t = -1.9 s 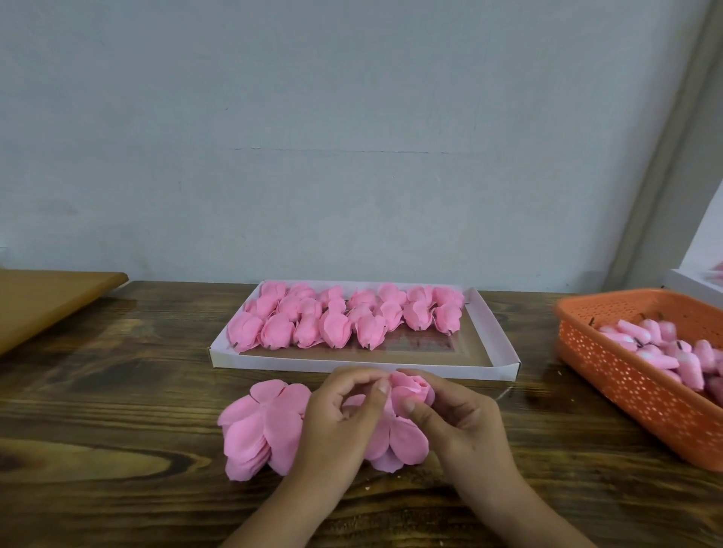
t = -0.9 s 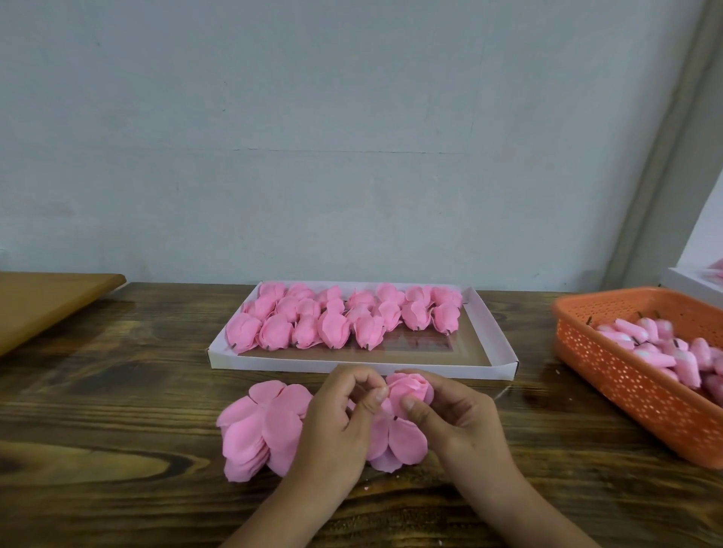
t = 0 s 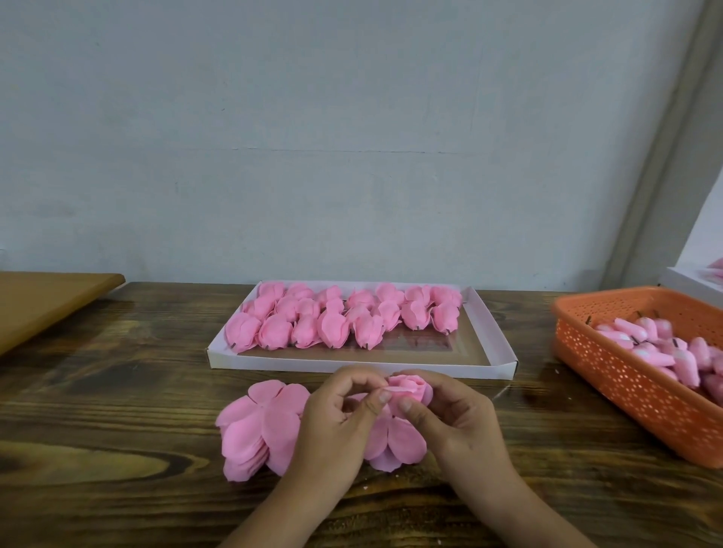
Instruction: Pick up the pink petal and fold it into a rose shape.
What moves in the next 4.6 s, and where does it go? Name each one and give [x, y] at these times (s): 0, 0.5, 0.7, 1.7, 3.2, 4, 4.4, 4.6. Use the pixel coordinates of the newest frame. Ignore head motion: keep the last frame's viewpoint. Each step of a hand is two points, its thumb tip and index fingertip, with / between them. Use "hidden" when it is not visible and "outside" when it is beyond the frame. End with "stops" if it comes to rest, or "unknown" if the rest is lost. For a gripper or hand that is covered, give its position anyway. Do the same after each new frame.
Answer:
left hand: [385, 389]/[389, 385] [376, 387]/[392, 386] [380, 385]/[392, 382] [389, 391]/[397, 381] [383, 393]/[389, 371] [412, 420]/[411, 362] [401, 420]/[414, 377] [411, 407]/[412, 369]
right hand: [401, 399]/[393, 373] [400, 404]/[389, 379] [400, 404]/[387, 387] [401, 399]/[396, 383] [393, 412]/[386, 385] [390, 411]/[405, 367] [391, 408]/[411, 356] [398, 404]/[418, 344]

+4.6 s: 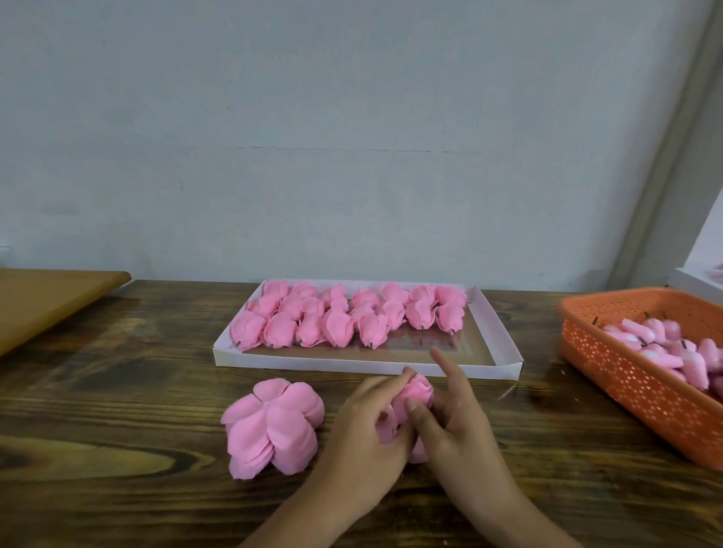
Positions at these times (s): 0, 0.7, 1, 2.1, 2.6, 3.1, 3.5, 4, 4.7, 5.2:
pink rose bud with short stem: [415, 394] [408, 387] [395, 411] [371, 413] [338, 399] stops
left hand: [417, 407]/[417, 368] [408, 385]/[414, 371] [423, 403]/[433, 386] [383, 361]/[401, 398] [330, 339]/[338, 370] [322, 339]/[333, 368] [327, 342]/[335, 370] stops
right hand: [404, 403]/[424, 343] [404, 392]/[393, 385] [396, 414]/[368, 402] [377, 432]/[375, 464] [435, 393]/[425, 400] [415, 412]/[419, 396] [427, 410]/[436, 420] [397, 439]/[402, 412] [406, 458]/[414, 446] [420, 431]/[425, 446]

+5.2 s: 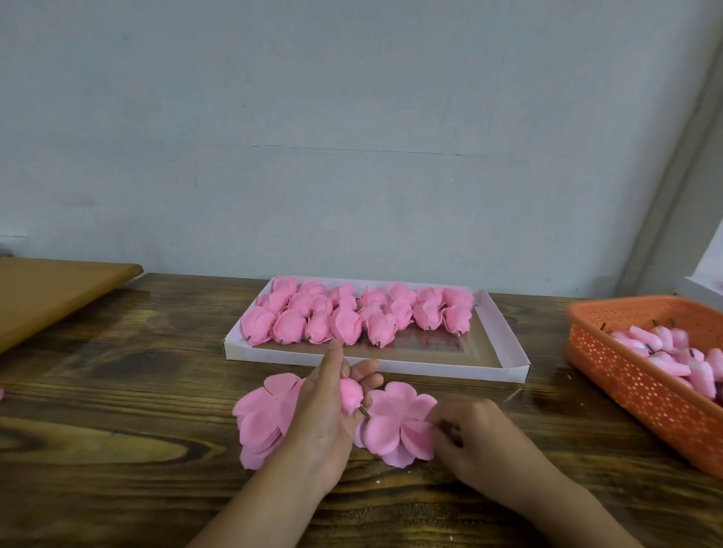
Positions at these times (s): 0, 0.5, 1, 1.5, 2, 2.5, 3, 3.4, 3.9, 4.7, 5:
pink rose bud with short stem: [349, 394] [349, 395] [354, 399] [354, 398] [354, 397] [362, 399] [376, 408] [375, 407] [365, 402] [373, 405] [374, 399]
pink five-lobed petal sheet: [401, 416] [425, 394] [428, 407] [458, 419] [435, 401] [385, 436] [391, 435] [391, 433] [385, 418] [380, 424] [381, 425]
left hand: [341, 339]/[348, 371] [343, 339]/[349, 372] [347, 342]/[356, 375] [345, 343]/[357, 373] [341, 338]/[367, 372] [350, 340]/[369, 376] [371, 348]/[402, 383] [370, 348]/[399, 377] [350, 343]/[396, 372] [368, 354]/[399, 365] [361, 348]/[403, 384]
right hand: [428, 429]/[432, 444] [472, 401]/[465, 391] [432, 406]/[461, 375] [471, 423]/[453, 412] [443, 400]/[425, 415] [382, 445]/[371, 441] [391, 442]/[372, 443] [396, 437]/[370, 436] [390, 429]/[368, 427] [391, 428]/[368, 389] [387, 425]/[366, 398]

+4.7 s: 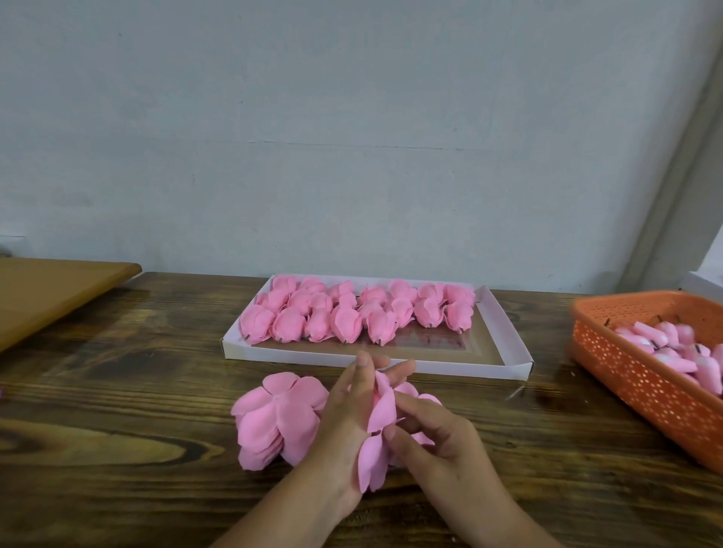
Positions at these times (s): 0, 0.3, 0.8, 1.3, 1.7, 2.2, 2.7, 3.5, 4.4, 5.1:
pink rose bud with short stem: [373, 404] [374, 399] [383, 419] [381, 418] [391, 416] [396, 417] [396, 418] [417, 397] [394, 372] [415, 387]
pink five-lobed petal sheet: [380, 425] [380, 426] [388, 445] [387, 444] [394, 444] [396, 440] [396, 448] [426, 413] [407, 377] [420, 384]
left hand: [368, 353]/[399, 363] [360, 346]/[404, 383] [366, 354]/[411, 387] [356, 350]/[402, 391] [363, 351]/[409, 394] [379, 362]/[422, 390] [372, 354]/[424, 398] [409, 408]/[421, 379] [388, 371]/[392, 355] [404, 387]/[409, 370]
right hand: [392, 427]/[368, 388] [387, 425]/[365, 398] [392, 419]/[373, 400] [381, 421]/[368, 396] [384, 404]/[374, 405] [398, 408]/[393, 428] [390, 422]/[380, 419] [412, 401]/[423, 365] [427, 386]/[430, 367] [414, 402]/[422, 361]

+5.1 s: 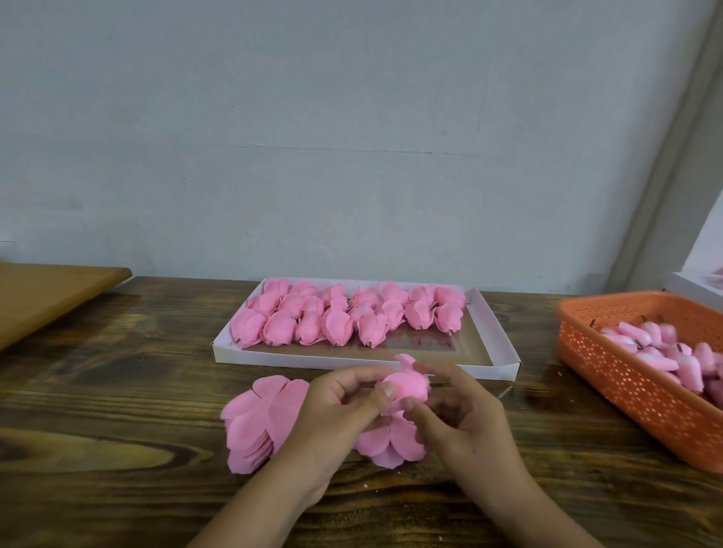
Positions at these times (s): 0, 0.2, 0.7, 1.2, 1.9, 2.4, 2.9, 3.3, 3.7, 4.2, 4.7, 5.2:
pink rose bud with short stem: [403, 389] [405, 386] [381, 369] [387, 374] [401, 377] [408, 378] [412, 379] [407, 384] [406, 388] [402, 389] stops
pink five-lobed petal sheet: [408, 385] [409, 382] [393, 372] [398, 375] [406, 375] [412, 377] [417, 373] [410, 379] [409, 382] [404, 386] stops
left hand: [392, 389]/[397, 371] [408, 398]/[405, 370] [373, 370]/[381, 361] [378, 372]/[388, 365] [395, 379]/[412, 380] [413, 390]/[402, 361] [408, 392]/[413, 356] [395, 408]/[411, 351] [409, 402]/[415, 360] [401, 408]/[424, 385] [406, 410]/[421, 385] [401, 403]/[416, 379]
right hand: [402, 403]/[409, 362] [407, 397]/[409, 363] [430, 378]/[438, 360] [413, 388]/[403, 404] [402, 390]/[384, 402] [415, 384]/[382, 374] [413, 386]/[385, 371] [403, 397]/[385, 378] [404, 404]/[400, 385] [411, 400]/[408, 389] [410, 410]/[410, 393] [409, 399]/[410, 364]

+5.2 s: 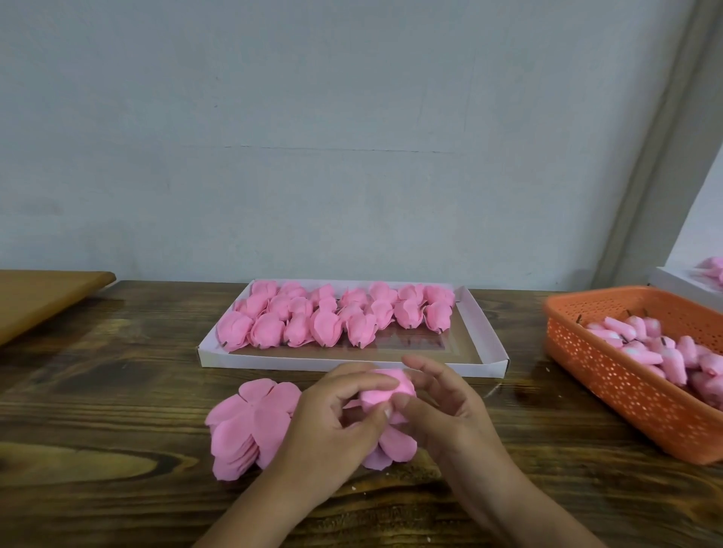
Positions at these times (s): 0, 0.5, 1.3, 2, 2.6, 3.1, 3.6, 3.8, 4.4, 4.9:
pink rose bud with short stem: [386, 391] [378, 403] [375, 407] [388, 420] [378, 426] [376, 399] [374, 405] [360, 400] [366, 395] [354, 402]
pink five-lobed petal sheet: [389, 389] [379, 403] [375, 405] hidden hidden [380, 401] [393, 405] [385, 396] [394, 394] [367, 402]
left hand: [387, 404]/[401, 379] [403, 409]/[395, 373] [395, 404]/[386, 393] [404, 435]/[412, 423] [402, 441]/[398, 436] [418, 424]/[388, 375] [430, 440]/[417, 377] [410, 417]/[390, 399] [419, 421]/[391, 360] [365, 381]/[364, 355]
right hand: [395, 400]/[396, 365] [381, 409]/[358, 401] [384, 417]/[372, 394] [369, 436]/[360, 417] [377, 430]/[373, 430] [400, 396]/[385, 413] [379, 422]/[350, 391] [374, 422]/[349, 410] [367, 426]/[342, 406] [352, 435]/[354, 453]

